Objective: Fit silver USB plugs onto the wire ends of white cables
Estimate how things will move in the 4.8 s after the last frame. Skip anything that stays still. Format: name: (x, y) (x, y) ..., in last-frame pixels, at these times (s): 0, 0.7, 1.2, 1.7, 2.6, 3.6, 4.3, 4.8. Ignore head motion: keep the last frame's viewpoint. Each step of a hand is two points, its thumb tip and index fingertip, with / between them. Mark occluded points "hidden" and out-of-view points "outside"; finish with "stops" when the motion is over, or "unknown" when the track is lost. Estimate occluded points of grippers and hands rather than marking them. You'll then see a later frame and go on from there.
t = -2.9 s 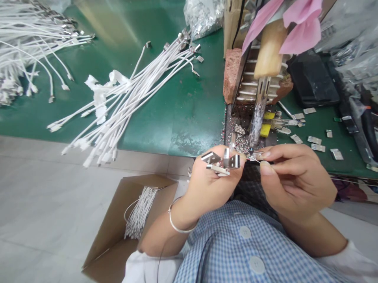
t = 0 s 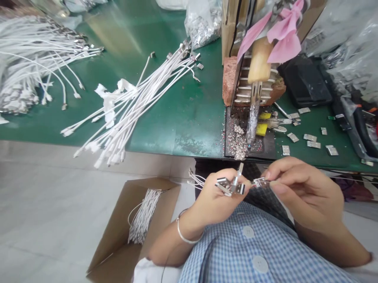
bunch of white cables with silver USB plugs: (230, 186) (228, 193) (227, 190) (227, 189) (226, 191) (221, 188) (220, 183) (219, 178)
thin solder wire: (272, 182) (268, 183) (267, 184) (271, 199) (277, 205) (268, 186) (267, 184) (263, 178)
left hand: (251, 187)/(246, 197) (254, 194)/(249, 197) (249, 189)/(250, 195) (251, 187)/(252, 194) (252, 188)/(251, 192) (247, 181)/(244, 189) (244, 176)/(242, 186) (241, 173)/(240, 183)
right hand: (270, 182)/(277, 190) (265, 187)/(267, 187) (261, 188)/(263, 185) (256, 186)/(253, 185) (257, 186)/(258, 193) (258, 178)/(254, 179) (255, 175)/(251, 177) (254, 171)/(250, 174)

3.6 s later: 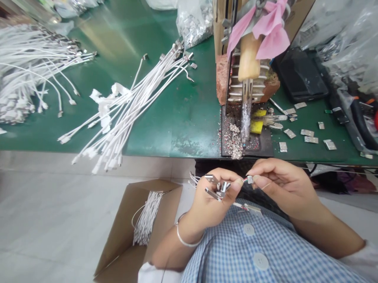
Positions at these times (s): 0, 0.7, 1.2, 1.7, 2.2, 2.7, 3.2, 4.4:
bunch of white cables with silver USB plugs: (218, 189) (217, 184) (216, 179) (214, 172) (212, 159) (212, 154) (212, 156) (213, 160)
thin solder wire: (265, 186) (263, 183) (260, 177) (257, 168) (254, 160) (252, 154) (251, 153) (249, 160)
left hand: (244, 181)/(241, 189) (241, 176)/(239, 186) (238, 173)/(238, 183) (238, 170)/(237, 177) (235, 157)/(238, 162) (237, 152)/(238, 159) (238, 153)/(238, 157) (236, 157)/(238, 161)
right hand: (255, 177)/(250, 179) (252, 175)/(248, 176) (251, 171)/(247, 173) (250, 168)/(245, 168) (256, 164)/(259, 168) (256, 159)/(256, 164) (254, 160)/(255, 165) (251, 163)/(253, 168)

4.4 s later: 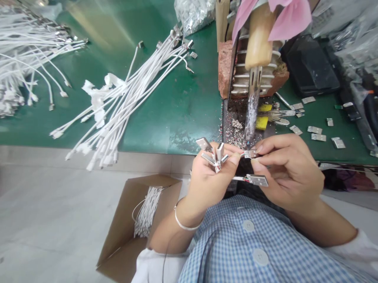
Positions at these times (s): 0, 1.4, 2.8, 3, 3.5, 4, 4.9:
bunch of white cables with silver USB plugs: (214, 158) (224, 180) (222, 177) (219, 176) (218, 170) (217, 162) (213, 157)
left hand: (239, 156)/(240, 160) (245, 182)/(245, 187) (245, 172)/(239, 185) (241, 170)/(238, 182) (242, 167)/(240, 177) (241, 159)/(243, 167) (240, 155)/(242, 165)
right hand: (254, 162)/(257, 168) (256, 173)/(260, 177) (256, 184)/(243, 173) (260, 187)/(250, 185) (259, 170)/(264, 175) (261, 158)/(264, 167) (257, 155)/(263, 163)

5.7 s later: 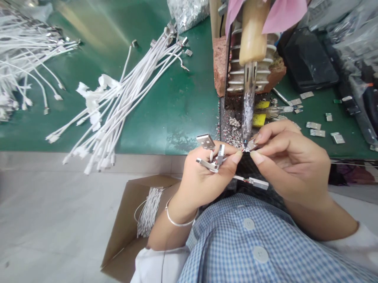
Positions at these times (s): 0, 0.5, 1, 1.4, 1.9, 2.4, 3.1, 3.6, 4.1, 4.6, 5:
bunch of white cables with silver USB plugs: (212, 157) (212, 157) (212, 157) (211, 155) (214, 157) (215, 167) (223, 182) (226, 183) (210, 164) (210, 151) (209, 149)
thin solder wire: (250, 151) (250, 150) (247, 154) (247, 150) (248, 153) (251, 163) (254, 170) (252, 169) (249, 168) (250, 153) (250, 150)
left hand: (237, 157)/(242, 164) (237, 156)/(240, 164) (235, 159)/(234, 169) (235, 155)/(237, 164) (235, 157)/(235, 168) (239, 163)/(236, 176) (246, 175)/(246, 180) (251, 185)/(246, 195) (239, 169)/(240, 177) (240, 155)/(237, 168) (239, 152)/(236, 164)
right hand: (252, 153)/(258, 161) (252, 154)/(258, 160) (250, 157)/(255, 165) (251, 154)/(253, 160) (249, 157)/(253, 164) (254, 167)/(259, 174) (251, 173)/(255, 174) (266, 182)/(262, 186) (254, 171)/(261, 176) (256, 156)/(263, 167) (253, 153)/(263, 162)

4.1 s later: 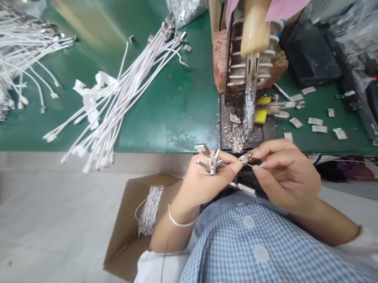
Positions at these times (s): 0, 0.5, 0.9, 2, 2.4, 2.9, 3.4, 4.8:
bunch of white cables with silver USB plugs: (210, 161) (211, 148) (209, 145) (209, 146) (211, 148) (212, 153) (210, 149) (222, 177)
thin solder wire: (250, 165) (251, 149) (251, 146) (252, 145) (251, 147) (251, 151) (251, 146) hidden
left hand: (240, 166)/(241, 174) (241, 152)/(238, 165) (240, 148)/(237, 161) (241, 148)/(240, 159) (241, 148)/(238, 161) (238, 153)/(240, 163) (239, 149)/(240, 163) (248, 169)/(242, 176)
right hand: (255, 167)/(262, 173) (257, 152)/(264, 163) (254, 149)/(265, 158) (254, 149)/(260, 157) (254, 151)/(262, 158) (254, 154)/(262, 163) (252, 151)/(259, 157) (265, 181)/(272, 189)

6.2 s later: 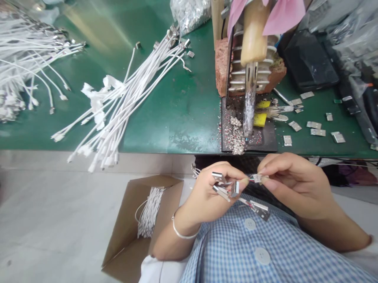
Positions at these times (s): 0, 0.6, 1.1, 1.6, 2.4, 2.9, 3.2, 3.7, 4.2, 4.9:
bunch of white cables with silver USB plugs: (225, 186) (225, 185) (215, 171) (211, 157) (210, 162) (217, 170) (216, 168) (212, 152) (212, 151) (213, 159)
thin solder wire: hidden hidden hidden (256, 150) (253, 155) (256, 162) (257, 162) (253, 150) (252, 149) (249, 158)
left hand: (245, 183)/(248, 190) (239, 182)/(243, 193) (237, 165)/(238, 175) (235, 151)/(237, 158) (236, 155)/(237, 162) (240, 163)/(239, 168) (239, 162)/(238, 169) (234, 150)/(234, 160) (234, 150)/(236, 158) (233, 157)/(234, 168)
right hand: (262, 179)/(262, 180) (256, 180)/(253, 185) (257, 165)/(259, 168) (257, 154)/(263, 162) (255, 160)/(262, 167) (258, 168)/(266, 174) (260, 166)/(266, 173) (257, 154)/(262, 159) (255, 152)/(262, 158) (255, 162)/(260, 169)

